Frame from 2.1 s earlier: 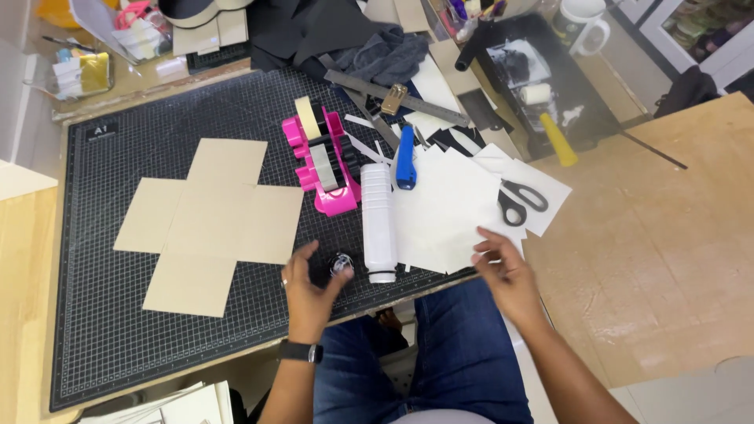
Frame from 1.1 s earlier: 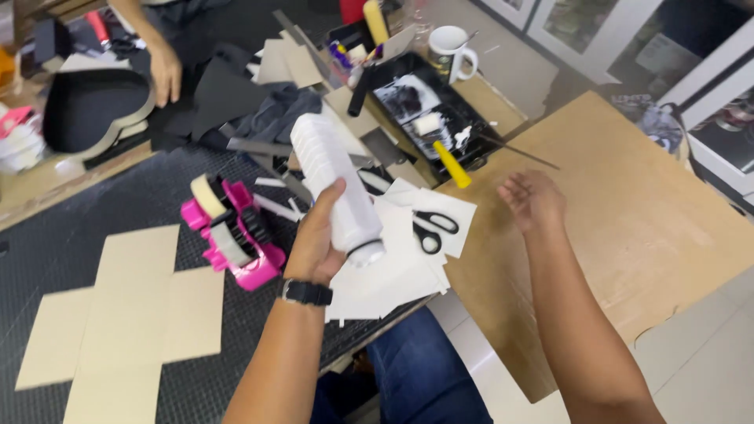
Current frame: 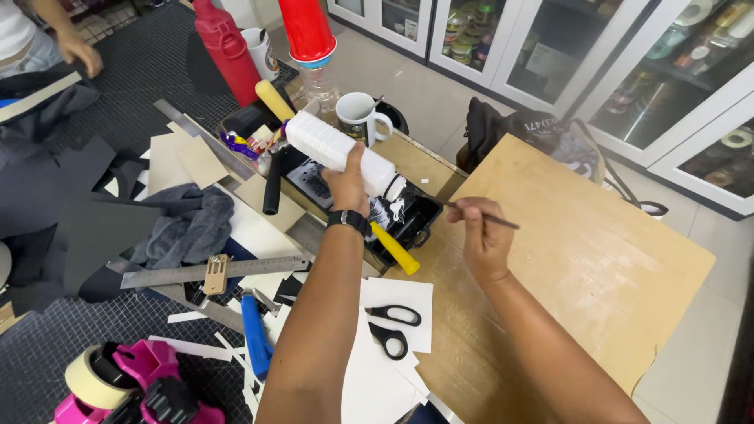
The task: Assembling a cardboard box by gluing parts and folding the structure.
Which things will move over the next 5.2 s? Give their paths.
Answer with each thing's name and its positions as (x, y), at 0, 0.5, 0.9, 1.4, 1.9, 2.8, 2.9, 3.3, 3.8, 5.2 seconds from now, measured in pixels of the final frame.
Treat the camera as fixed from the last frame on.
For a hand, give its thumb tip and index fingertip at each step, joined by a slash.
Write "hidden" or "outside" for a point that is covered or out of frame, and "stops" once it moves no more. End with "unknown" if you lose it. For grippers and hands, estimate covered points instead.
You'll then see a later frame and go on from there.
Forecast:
white glue bottle: (342, 153) (351, 154) (358, 150) (359, 148) (350, 148) (336, 158) (334, 164) stops
thin dark paintbrush: (474, 213) (451, 217) (469, 200) (465, 199) (471, 203) (468, 197) (468, 199) (458, 200) (451, 198) (465, 197)
left hand: (365, 138)/(337, 158) (374, 143)/(342, 157) (381, 144)/(346, 155) (384, 143)/(348, 151) (375, 142)/(343, 150) (354, 145)/(330, 159) (352, 148)/(331, 163) (350, 154)/(330, 167) (351, 154)/(333, 166) (347, 150)/(328, 165)
right hand: (472, 207)/(461, 206) (443, 216)/(440, 211) (469, 192)/(456, 200) (469, 190)/(455, 199) (469, 197)/(459, 204) (475, 188)/(463, 196) (475, 189)/(464, 195) (464, 194)/(454, 196) (445, 196)/(437, 192) (476, 193)/(470, 195)

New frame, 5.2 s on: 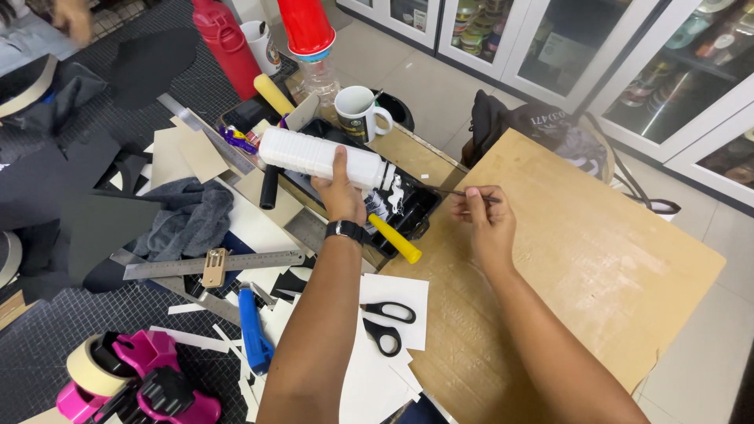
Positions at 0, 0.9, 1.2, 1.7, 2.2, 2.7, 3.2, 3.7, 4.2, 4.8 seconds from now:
white glue bottle: (324, 159) (369, 187) (390, 257) (384, 351) outside outside outside outside outside outside
thin dark paintbrush: (459, 193) (448, 209) (447, 212) (444, 218) stops
left hand: (341, 144)/(324, 159) (345, 160)/(377, 169) (371, 224)/(408, 225) outside/(216, 422) outside outside outside outside outside outside
right hand: (473, 189)/(467, 191) (466, 225)/(479, 183) (422, 254)/(392, 218) (401, 400)/(374, 322) outside outside outside outside outside outside

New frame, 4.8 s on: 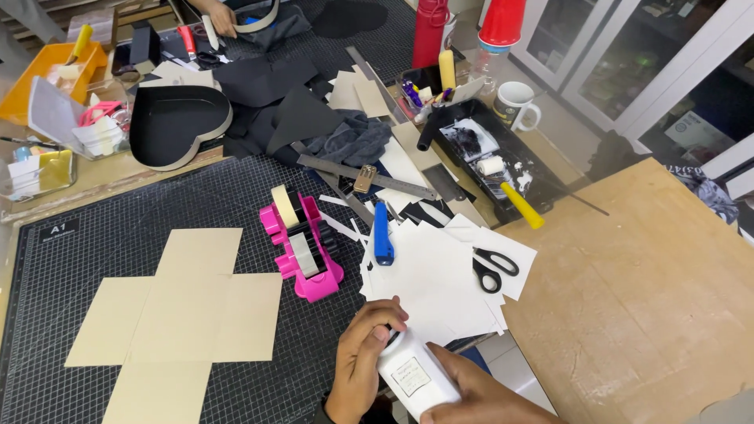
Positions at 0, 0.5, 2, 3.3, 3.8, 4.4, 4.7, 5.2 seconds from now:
white glue bottle: (418, 377) (423, 349) (394, 72) (390, 50) (392, 51) (387, 73) stops
black bottle cap: (388, 337) (380, 284) (395, 37) (386, 12) (389, 11) (365, 16) hidden hidden
left hand: (381, 326)/(406, 332) (376, 301)/(387, 264) unknown
right hand: (421, 415)/(400, 364) (426, 378)/(400, 323) (389, 60)/(406, 22) (393, 37)/outside (386, 39)/outside (405, 160)/(416, 127) (348, 368)/(298, 304) (347, 270)/(354, 249)

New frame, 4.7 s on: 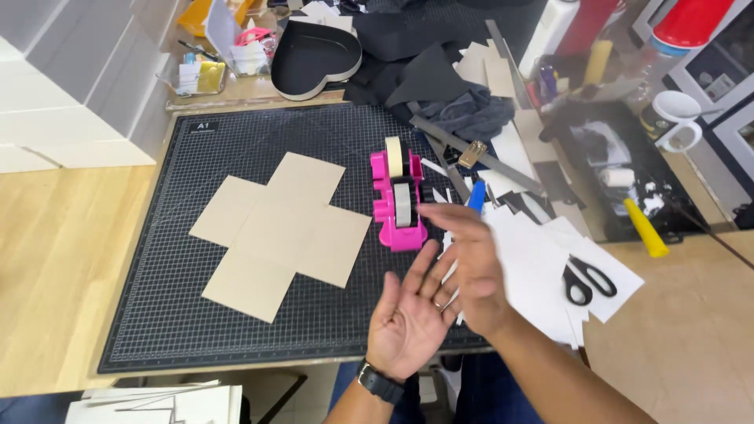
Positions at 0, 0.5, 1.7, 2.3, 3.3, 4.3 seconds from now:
blue utility knife: (476, 197) (472, 213) (516, 237) stops
left hand: (389, 275)/(432, 246) (342, 327)/(356, 317) (335, 354)/(345, 328) (378, 361)/(396, 357) (391, 367)/(392, 334) (411, 352)/(400, 363)
right hand: (489, 280)/(440, 222) (455, 223)/(465, 206) (402, 313)/(405, 294) (436, 364)/(414, 344) (493, 358)/(444, 336) (491, 418)/(455, 340)

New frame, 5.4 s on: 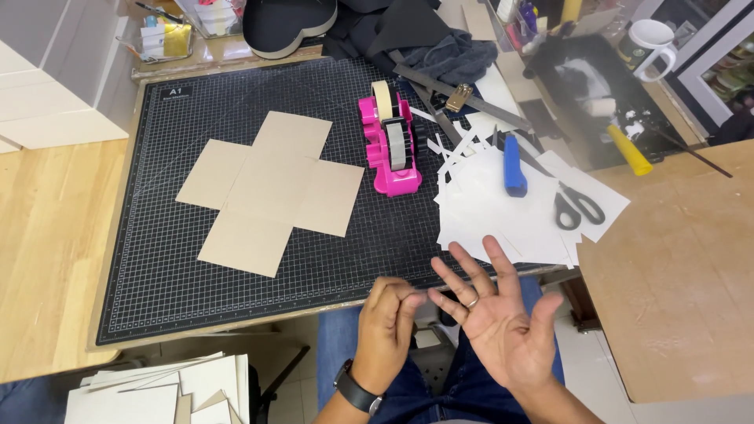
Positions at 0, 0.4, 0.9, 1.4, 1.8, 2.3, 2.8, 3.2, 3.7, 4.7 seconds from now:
cross-shaped cardboard box blank: (267, 188) (267, 188) (267, 188) (267, 188) (267, 188) (267, 188) (267, 188) (267, 188) (265, 186) (249, 311)
left hand: (414, 295)/(421, 292) (440, 305)/(443, 310) (410, 297)/(436, 268) (417, 307)/(416, 253) (455, 336)/(480, 287) (379, 293)/(369, 220) (393, 286)/(367, 227) (337, 285)/(327, 237) (277, 246)/(249, 217) (104, 319)/(128, 271)
right hand: (557, 295)/(486, 238) (541, 343)/(482, 252) (526, 279)/(497, 226) (417, 360)/(401, 295) (488, 404)/(449, 280) (476, 299)/(438, 280) (475, 276)/(429, 214) (356, 287)/(320, 275) (317, 194)/(321, 160) (438, 252)/(406, 224)

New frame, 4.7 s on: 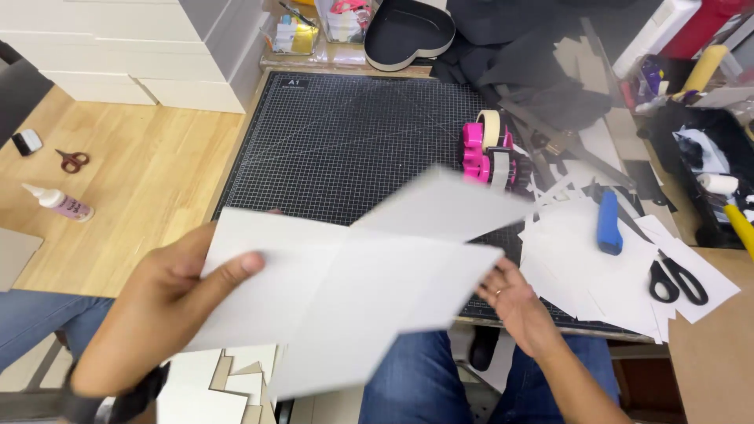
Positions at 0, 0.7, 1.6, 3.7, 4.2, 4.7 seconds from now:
cross-shaped cardboard box blank: (353, 294) (450, 233) (472, 268) hidden hidden (451, 260)
left hand: (260, 265)/(279, 230) (371, 235)/(364, 226) (458, 228)/(468, 211) unknown
right hand: (529, 288)/(491, 253) (542, 248)/(554, 232) (501, 290)/(505, 261) outside outside outside

